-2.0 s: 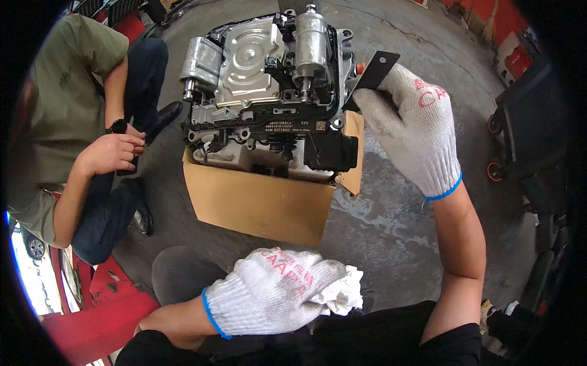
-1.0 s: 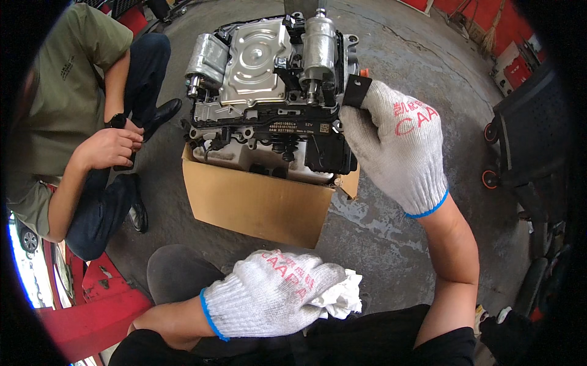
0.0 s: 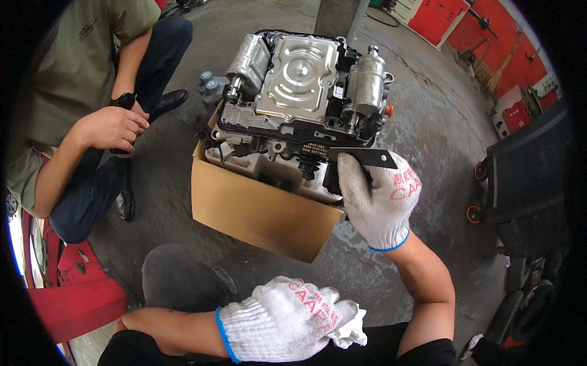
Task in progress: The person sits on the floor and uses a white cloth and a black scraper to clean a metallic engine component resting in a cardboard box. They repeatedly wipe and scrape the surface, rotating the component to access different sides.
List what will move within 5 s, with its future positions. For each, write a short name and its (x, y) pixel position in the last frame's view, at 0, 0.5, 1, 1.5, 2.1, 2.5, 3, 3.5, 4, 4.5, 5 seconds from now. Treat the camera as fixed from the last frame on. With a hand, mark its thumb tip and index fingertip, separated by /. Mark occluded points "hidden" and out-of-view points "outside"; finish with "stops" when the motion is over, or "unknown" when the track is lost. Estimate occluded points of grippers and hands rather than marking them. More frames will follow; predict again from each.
black scraper blade: (364, 156) (369, 161) (363, 173) (364, 163) (422, 158) (403, 165) (387, 155) (443, 159) (398, 198) (394, 198) (430, 144)
crumpled white cloth: (349, 329) (350, 331) (350, 331) (350, 329) (352, 326) (359, 286) (358, 287) (347, 255) (321, 216) (324, 244) (349, 263)
left hand: (332, 336)/(357, 306) (328, 337)/(356, 304) (328, 336)/(354, 306) (332, 334)/(358, 304) (333, 334)/(354, 303) (348, 298)/(352, 259) (343, 301)/(348, 261) (346, 263)/(342, 233) (303, 217)/(324, 193) (319, 225)/(330, 210) (347, 257)/(350, 243)
right hand: (341, 162)/(345, 160) (348, 161)/(355, 163) (337, 173)/(349, 172) (346, 160)/(353, 165) (400, 158)/(403, 162) (388, 170)/(395, 169) (373, 162)/(385, 163) (424, 170)/(425, 166) (392, 223)/(381, 216) (396, 209)/(382, 213) (427, 153)/(424, 156)

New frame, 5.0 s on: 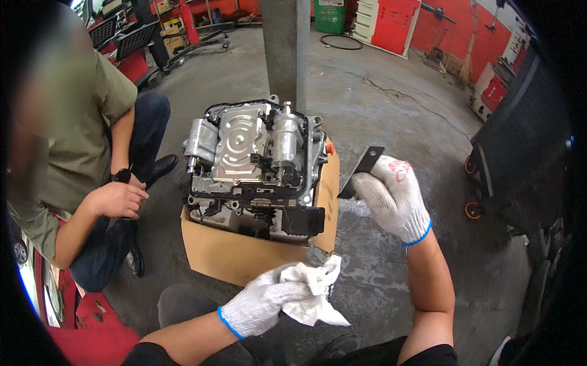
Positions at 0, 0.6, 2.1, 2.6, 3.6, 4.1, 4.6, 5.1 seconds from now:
black scraper blade: (361, 171) (354, 169) (335, 173) (331, 187) (367, 167) (359, 152) (437, 149) (308, 224)
crumpled white cloth: (314, 291) (317, 297) (315, 302) (319, 308) (371, 313) (395, 325) (410, 365) outside
left hand: (306, 285)/(315, 274) (311, 296)/(319, 277) (315, 306)/(316, 285) (320, 309)/(324, 292) (369, 326)/(373, 307) (381, 334)/(391, 314) outside/(421, 352) outside
right hand: (358, 181)/(359, 184) (354, 175)/(354, 162) (327, 178)/(323, 171) (323, 193)/(317, 179) (358, 168)/(356, 159) (357, 150)/(348, 141) (440, 154)/(437, 138) (303, 224)/(304, 219)

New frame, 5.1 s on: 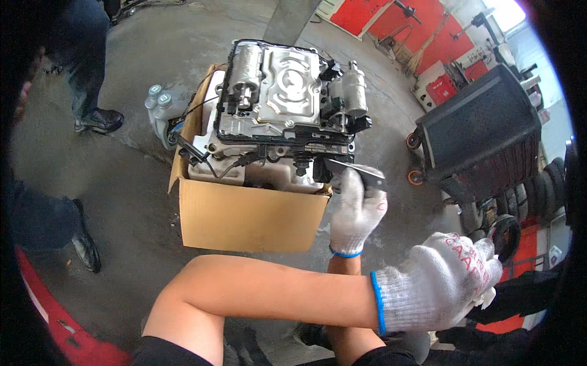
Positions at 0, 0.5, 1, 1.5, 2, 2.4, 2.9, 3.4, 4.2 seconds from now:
black scraper blade: (356, 172) (336, 173) (339, 168) (338, 169) (348, 173) (337, 172) (341, 169) (347, 171) (351, 164)
crumpled white cloth: (486, 296) (482, 300) (488, 274) (484, 269) (483, 270) (478, 267) (473, 266) (472, 268) (468, 264)
left hand: (469, 298)/(485, 269) (478, 296)/(476, 276) (477, 269)/(473, 253) (476, 265)/(468, 252) (475, 267)/(468, 253) (471, 261)/(465, 246) (467, 266)/(460, 251) (466, 266)/(461, 250) (457, 264)/(462, 243)
right hand: (352, 172)/(350, 167) (325, 172)/(322, 168) (327, 164)/(322, 161) (327, 163)/(325, 160) (328, 160)/(324, 162) (316, 164)/(314, 162) (322, 161)/(317, 160) (328, 162)/(324, 163) (332, 158)/(331, 155)

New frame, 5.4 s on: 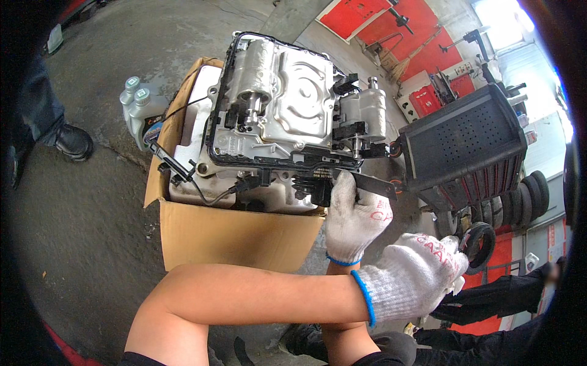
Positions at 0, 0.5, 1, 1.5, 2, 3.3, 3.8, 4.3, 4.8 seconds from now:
black scraper blade: (366, 182) (388, 191) (361, 197) (360, 197) (370, 196) (519, 160) (519, 127) (486, 109) (472, 111)
crumpled white cloth: (456, 285) (456, 286) (457, 292) (456, 291) (452, 293) (377, 37) (425, 84) (409, 105) (381, 124)
left hand: (450, 284)/(454, 266) (447, 288)/(452, 270) (448, 292)/(453, 273) (447, 290)/(451, 273) (440, 292)/(452, 272) (355, 15)/(387, 43) (452, 64)/(438, 59) (409, 29)/(425, 79) (395, 79)/(403, 98)
right hand: (342, 173)/(340, 178) (361, 179)/(357, 183) (335, 185)/(341, 180) (341, 180)/(341, 181) (351, 181)/(351, 185) (508, 158)/(495, 141) (515, 138)/(496, 107) (490, 126)/(457, 106) (471, 136)/(442, 126)

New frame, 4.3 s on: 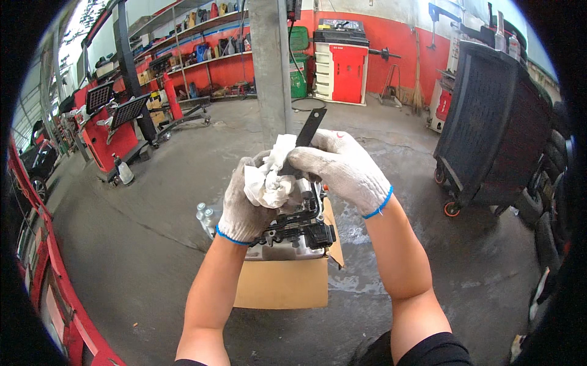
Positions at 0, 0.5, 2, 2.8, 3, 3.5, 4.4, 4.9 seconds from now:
black scraper blade: (304, 140) (316, 142) (335, 146) (347, 143) (353, 143) (301, 189) (294, 209) (298, 210)
crumpled white cloth: (271, 176) (281, 188) (192, 132) (172, 147) (165, 160) (160, 148) hidden hidden
left hand: (239, 155)/(279, 155) (272, 165)/(292, 166) (188, 144)/(197, 128) (179, 152)/(170, 145) (170, 162)/(165, 155) (158, 145)/(157, 140) (138, 149)/(139, 150) (144, 142)/(145, 142)
right hand: (291, 154)/(288, 157) (307, 162)/(306, 167) (334, 151)/(333, 146) (343, 145)/(341, 144) (346, 144)/(345, 142) (295, 198)/(297, 193) (291, 217)/(292, 215) (293, 219)/(294, 216)

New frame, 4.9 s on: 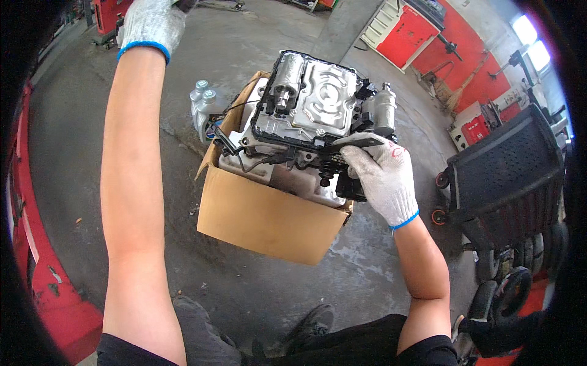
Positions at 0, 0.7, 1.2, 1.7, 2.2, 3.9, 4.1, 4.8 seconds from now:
black scraper blade: (355, 144) (353, 142) (348, 147) (357, 144) (351, 148) (412, 46) (358, 34) (341, 58)
crumpled white cloth: hidden hidden hidden hidden hidden outside outside (114, 124)
left hand: outside outside outside outside outside (124, 3)/outside outside (144, 151)/(98, 150)
right hand: (345, 151)/(342, 148) (345, 148)/(343, 145) (338, 154)/(337, 149) (344, 151)/(342, 150) (337, 153)/(339, 151) (414, 49)/(407, 48) (358, 37)/(350, 36) (340, 61)/(334, 57)

